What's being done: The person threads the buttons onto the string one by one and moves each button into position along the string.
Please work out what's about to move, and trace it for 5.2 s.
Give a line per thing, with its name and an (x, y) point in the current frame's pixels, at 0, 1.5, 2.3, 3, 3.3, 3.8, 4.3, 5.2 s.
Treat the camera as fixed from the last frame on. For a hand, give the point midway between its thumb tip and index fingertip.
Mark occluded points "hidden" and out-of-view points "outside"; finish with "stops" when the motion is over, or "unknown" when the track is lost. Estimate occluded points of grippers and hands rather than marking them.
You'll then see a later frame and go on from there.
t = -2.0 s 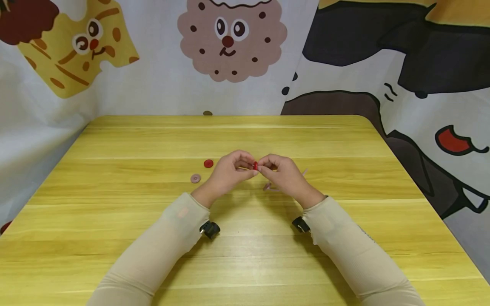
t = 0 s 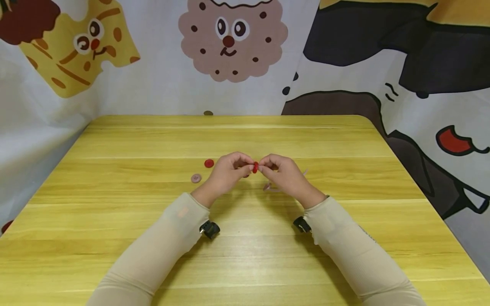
red button: (256, 167) (255, 167) (258, 167) (256, 176) (257, 177) (259, 181) (261, 182) (264, 183)

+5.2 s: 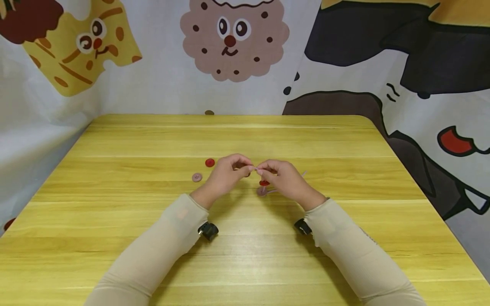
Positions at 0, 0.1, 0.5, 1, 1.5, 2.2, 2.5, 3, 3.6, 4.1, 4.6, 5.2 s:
left hand: (254, 167) (252, 166) (241, 162) (218, 155) (209, 155) (203, 158) (200, 160) (198, 164) (199, 170) (200, 174) (201, 176) (200, 179)

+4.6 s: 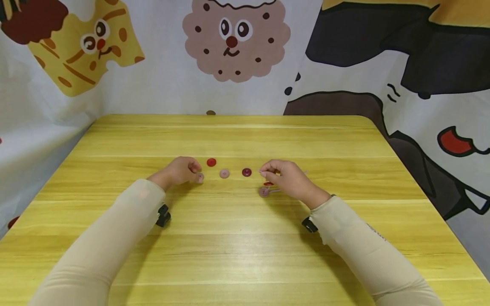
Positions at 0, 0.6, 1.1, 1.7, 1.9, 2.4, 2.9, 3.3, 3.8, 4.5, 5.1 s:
red button: (269, 184) (268, 184) (267, 184) (267, 185) (267, 184) (265, 183) (262, 186) (259, 187) (258, 185) (261, 182) (262, 183)
pink button: (199, 177) (199, 176) (199, 177) (201, 176) (201, 174) (207, 163) (217, 164) (221, 163) (225, 163) (230, 163) (238, 164)
left hand: (203, 176) (202, 178) (202, 179) (202, 177) (202, 175) (208, 165) (219, 165) (222, 165) (226, 166) (232, 165) (241, 167)

